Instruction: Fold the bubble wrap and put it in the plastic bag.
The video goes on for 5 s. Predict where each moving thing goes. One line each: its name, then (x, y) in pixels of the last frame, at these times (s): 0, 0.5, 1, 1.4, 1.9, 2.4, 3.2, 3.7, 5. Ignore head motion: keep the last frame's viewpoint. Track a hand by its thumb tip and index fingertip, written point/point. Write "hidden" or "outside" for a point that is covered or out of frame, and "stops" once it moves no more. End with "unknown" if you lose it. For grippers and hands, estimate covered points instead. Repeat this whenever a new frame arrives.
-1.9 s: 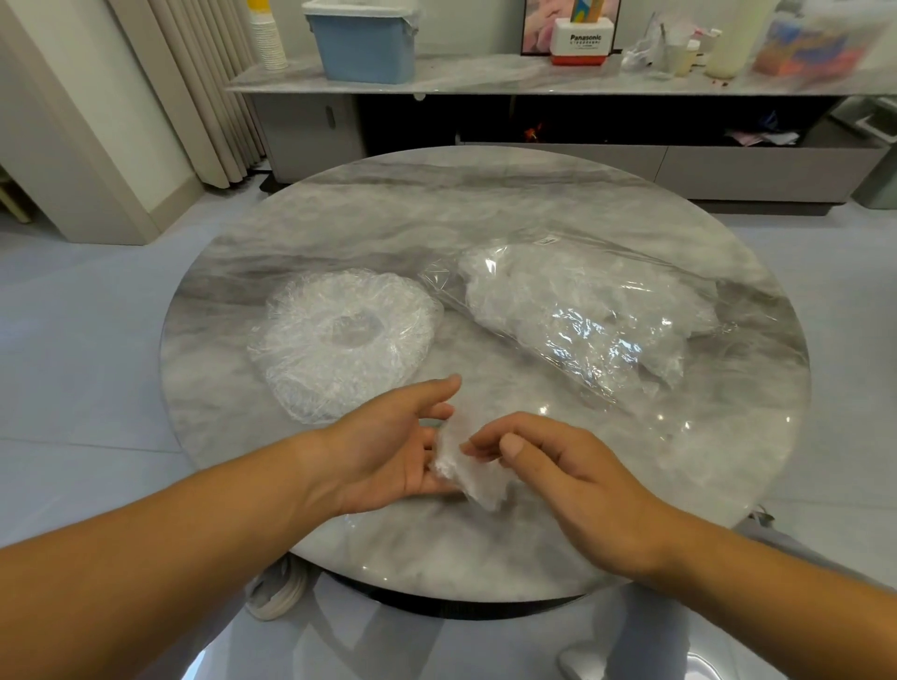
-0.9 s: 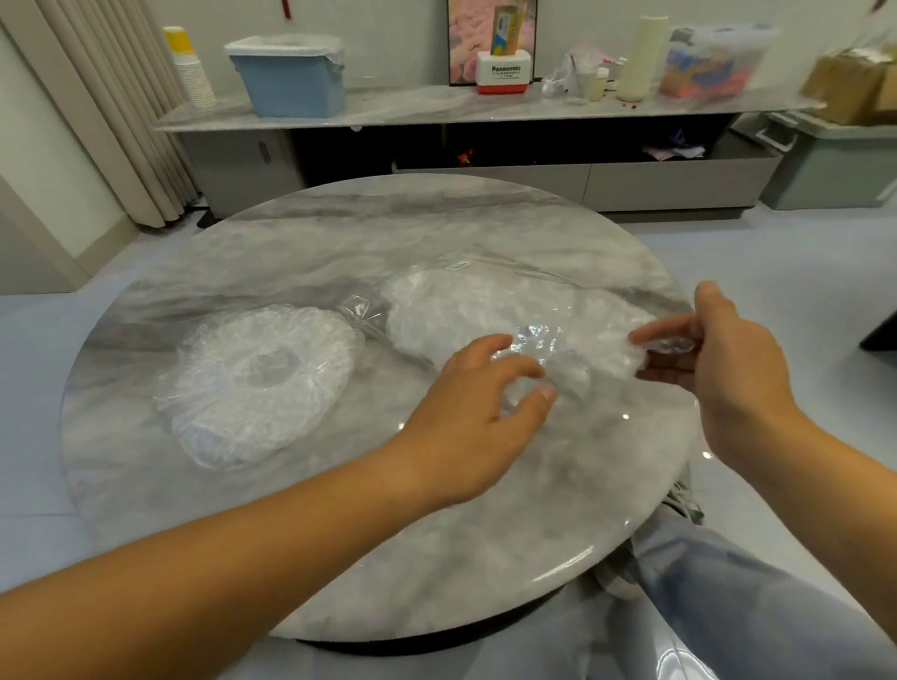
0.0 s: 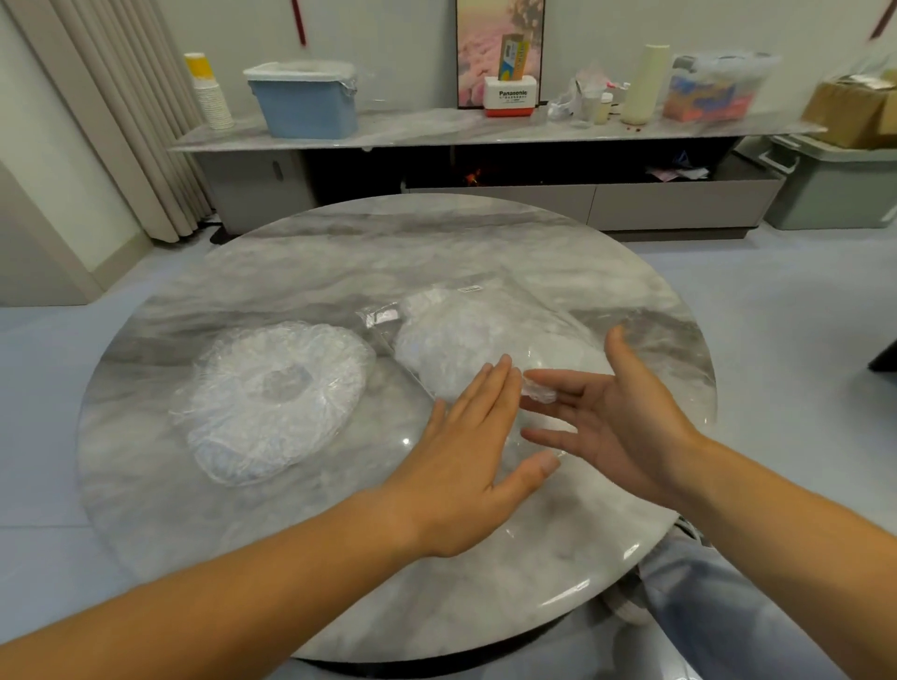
clear plastic bag: (491, 336) (448, 345) (461, 364) stops
clear bubble wrap piece: (278, 394) (278, 394) (278, 394) (278, 394) (278, 394) (261, 392) (348, 476) (351, 473) (368, 484)
left hand: (555, 456)/(519, 364) (526, 467)/(506, 379) (508, 470)/(517, 413) (411, 430)/(409, 395) (291, 446)/(266, 481) (290, 441)/(272, 473) (326, 578)/(350, 497) (318, 521)/(320, 521) (331, 479)/(290, 438)
right hand: (606, 327)/(524, 380) (560, 289)/(481, 342) (586, 339)/(559, 372) (469, 362)/(473, 380) (339, 493)/(367, 456) (362, 476)/(385, 458) (384, 589)/(375, 561) (380, 579)/(368, 549) (327, 391)/(328, 430)

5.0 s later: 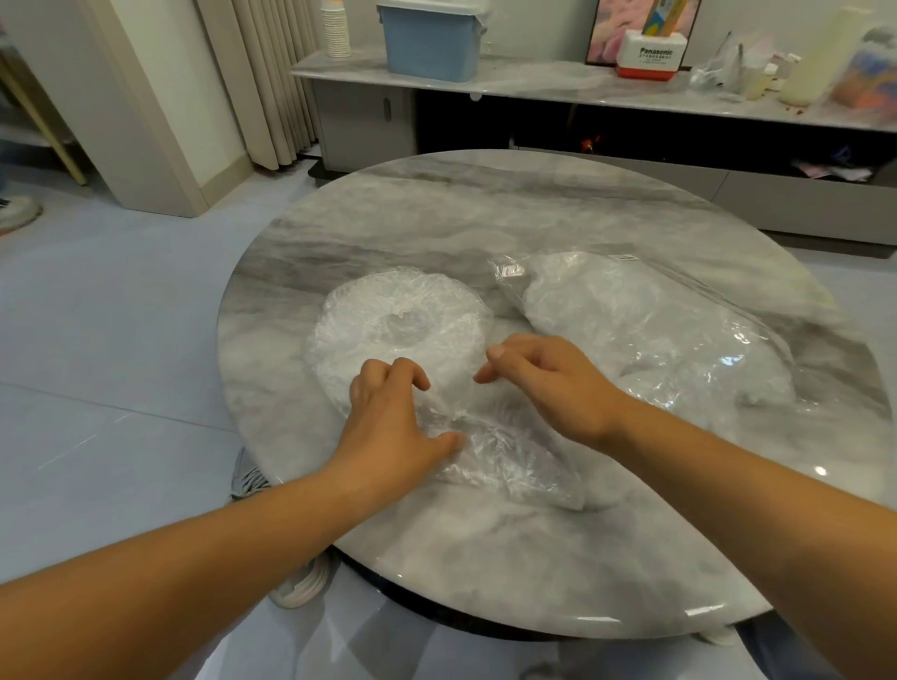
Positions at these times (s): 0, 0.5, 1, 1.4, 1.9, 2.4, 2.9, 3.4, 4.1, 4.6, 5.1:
clear bubble wrap piece: (493, 446) (458, 458) (480, 460) (500, 463) (533, 481) (529, 473) (520, 451) (569, 454) (545, 459) (562, 430) (684, 428)
left hand: (465, 434)/(429, 384) (462, 506)/(456, 398) (464, 441)/(426, 440) (508, 435)/(483, 433) (497, 444)/(519, 456) (548, 443)/(510, 429) (533, 432)/(523, 423) (560, 450)/(560, 427) (558, 398)/(567, 438) (568, 432)/(565, 391) (702, 446)/(693, 364)
right hand: (487, 344)/(475, 384) (490, 523)/(481, 509) (498, 551)/(479, 495) (510, 550)/(487, 507) (553, 543)/(530, 509) (538, 574)/(529, 533) (589, 485)/(565, 454) (635, 409)/(591, 424) (587, 529)/(570, 411) (634, 462)/(572, 442) (816, 378)/(704, 430)

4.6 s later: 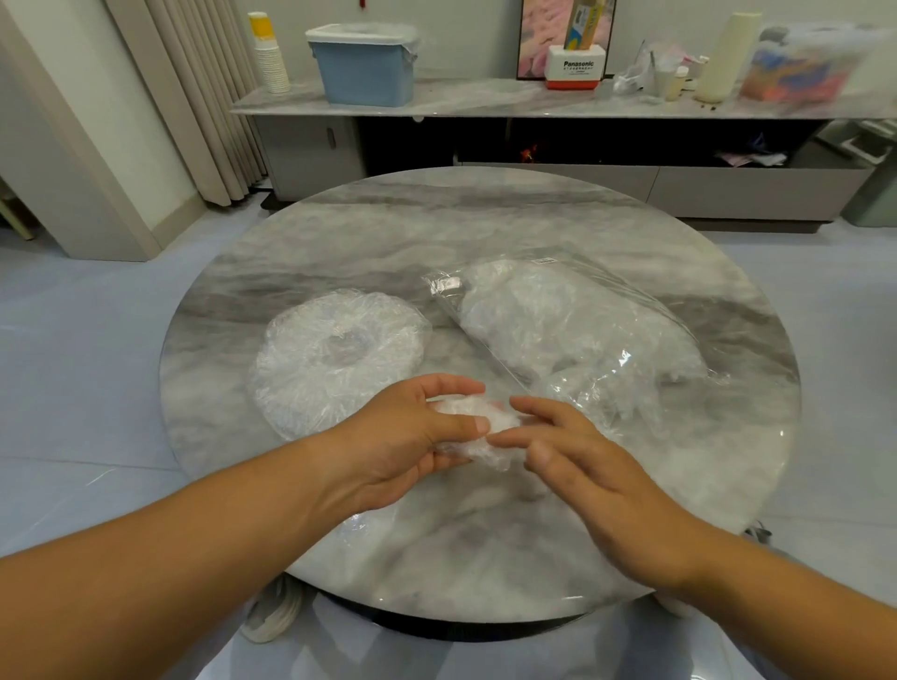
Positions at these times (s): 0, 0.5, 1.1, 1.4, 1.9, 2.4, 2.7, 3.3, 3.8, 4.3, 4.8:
clear plastic bag: (575, 336) (575, 336) (582, 325) (563, 322) (543, 308) (540, 311) (541, 311) (543, 318) (523, 304) (556, 312) (584, 330)
clear bubble wrap piece: (479, 428) (584, 412) (629, 375) hidden hidden hidden hidden hidden hidden hidden hidden
left hand: (487, 429)/(486, 391) (599, 427)/(589, 352) (644, 448)/(596, 366) (635, 473)/(595, 375) (603, 481)/(577, 390) (594, 475)/(570, 380) (588, 483)/(568, 389) (586, 475)/(562, 380) (574, 472)/(555, 383) (572, 469)/(565, 383) (402, 393)/(400, 386)
right hand: (529, 448)/(484, 437) (677, 353)/(598, 411) (735, 324)/(648, 369) (669, 305)/(574, 363) (622, 285)/(537, 335) (655, 317)/(603, 355) (635, 311)/(558, 366) (699, 342)/(636, 389) (642, 280)/(555, 328) (703, 329)/(632, 361) (466, 362)/(454, 393)

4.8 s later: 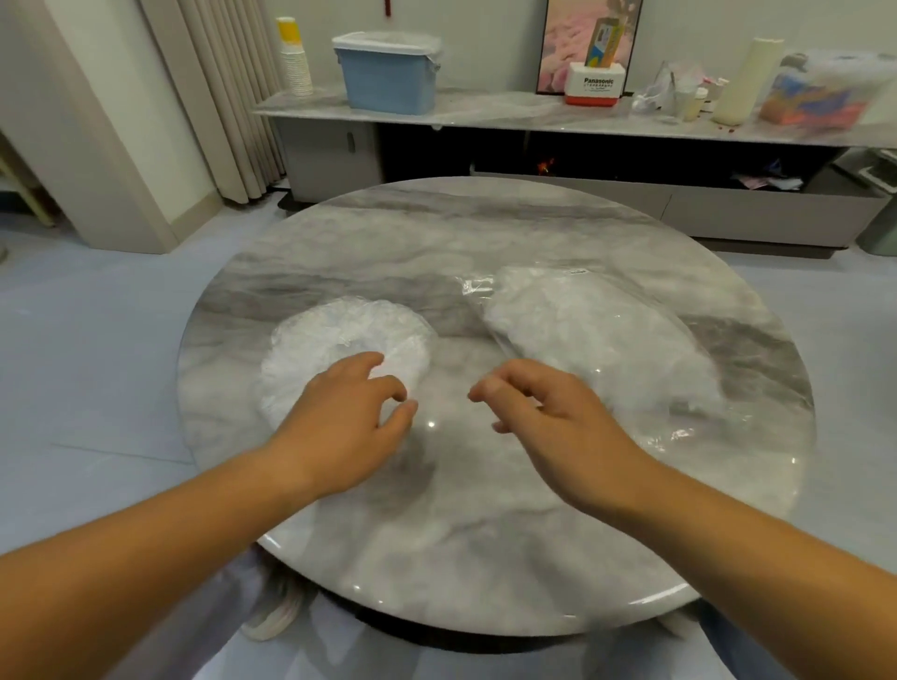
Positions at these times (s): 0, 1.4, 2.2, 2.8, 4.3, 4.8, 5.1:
clear bubble wrap piece: (348, 356) (441, 442) (441, 425) (451, 436) (412, 461) (438, 465) (463, 458)
left hand: (416, 400)/(413, 393) (412, 518)/(409, 495) (412, 435)/(390, 404) (417, 438)/(387, 384) (406, 451)/(368, 452) (429, 432)/(422, 443) (416, 469)/(440, 435)
right hand: (484, 374)/(469, 404) (491, 510)/(467, 472) (442, 487)/(436, 473) (435, 378)/(446, 407) (426, 523)/(413, 487) (432, 523)/(421, 500) (476, 513)/(459, 492)

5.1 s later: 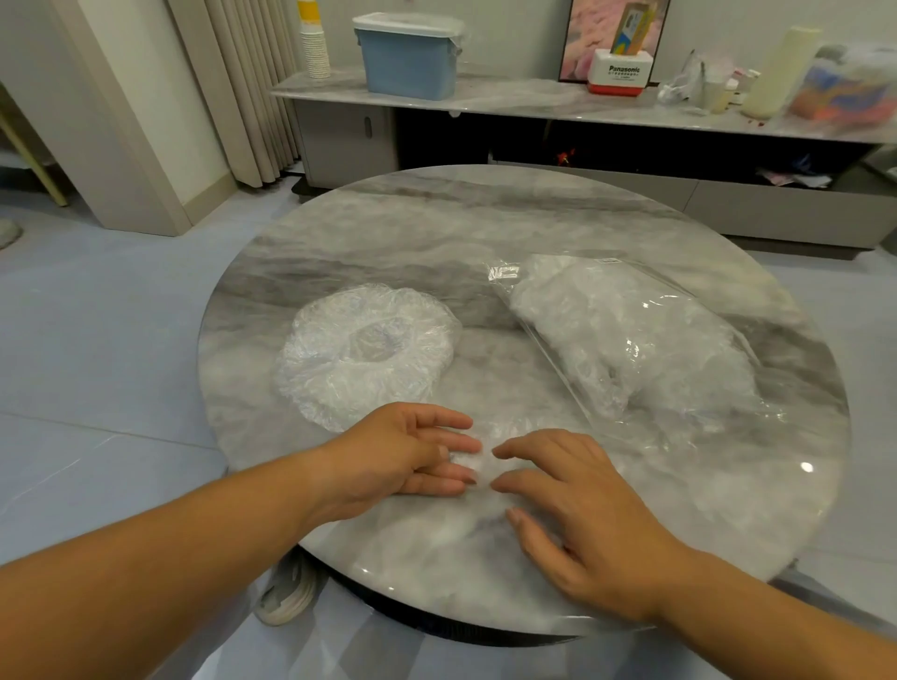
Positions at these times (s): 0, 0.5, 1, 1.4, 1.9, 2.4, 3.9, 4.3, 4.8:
clear bubble wrap piece: (491, 451) (487, 449) (487, 440) (504, 443) (496, 445) (527, 415) hidden hidden hidden
left hand: (444, 461)/(469, 428) (475, 423)/(462, 403) (487, 433)/(474, 421) (500, 440)/(501, 421) (487, 395)/(508, 429) (522, 415)/(521, 381) (676, 438)/(628, 451) (607, 391)/(583, 374) (555, 395)/(540, 410)
right hand: (510, 508)/(491, 486) (500, 521)/(480, 492) (519, 459)/(501, 444) (543, 393)/(507, 407) (541, 445)/(505, 419) (576, 409)/(544, 421) (736, 342)/(641, 374) (701, 349)/(630, 379) (724, 370)/(640, 383)

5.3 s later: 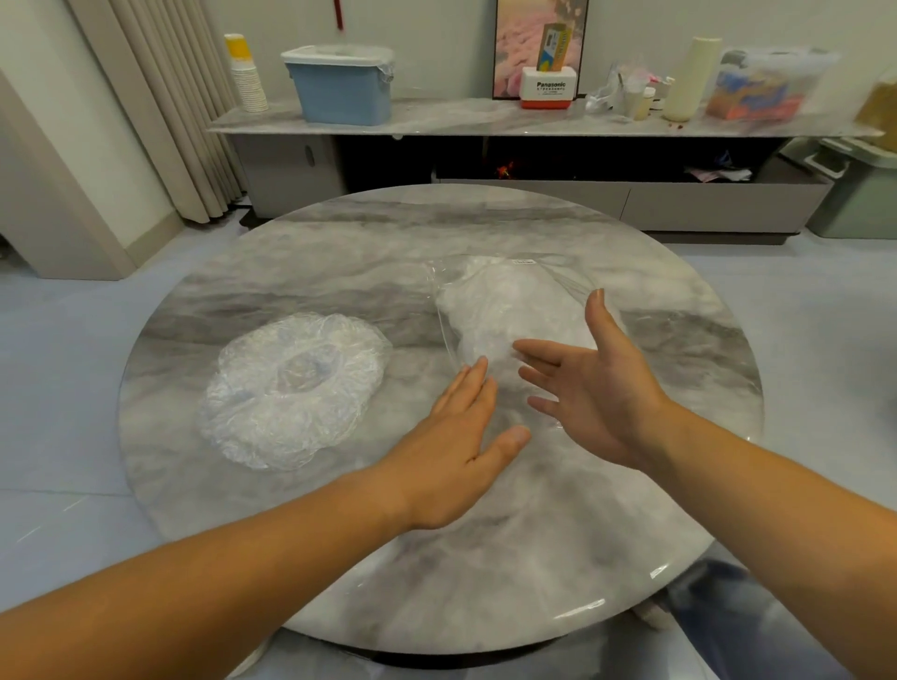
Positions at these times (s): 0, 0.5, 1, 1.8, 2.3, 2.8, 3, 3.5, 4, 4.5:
clear plastic bag: (521, 320) (503, 315) (501, 337) stops
clear bubble wrap piece: (296, 384) (296, 384) (296, 384) (296, 384) (292, 381) (309, 386) (315, 391) (318, 394) (333, 406) (385, 504)
left hand: (525, 432)/(496, 372) (511, 441)/(489, 378) (496, 442)/(497, 403) (311, 435)/(283, 472) (296, 457)/(307, 461) (310, 484)/(328, 440) (304, 497)/(325, 453) (297, 497)/(311, 460) (296, 518)/(328, 456) (342, 561)/(358, 502)
right hand: (591, 291)/(511, 350) (551, 271)/(484, 323) (566, 311)/(538, 337) (359, 442)/(358, 450) (347, 458)/(346, 453) (349, 456)/(350, 432) (354, 459)/(356, 430) (345, 454)/(357, 452) (357, 450)/(355, 428) (435, 538)/(409, 535)

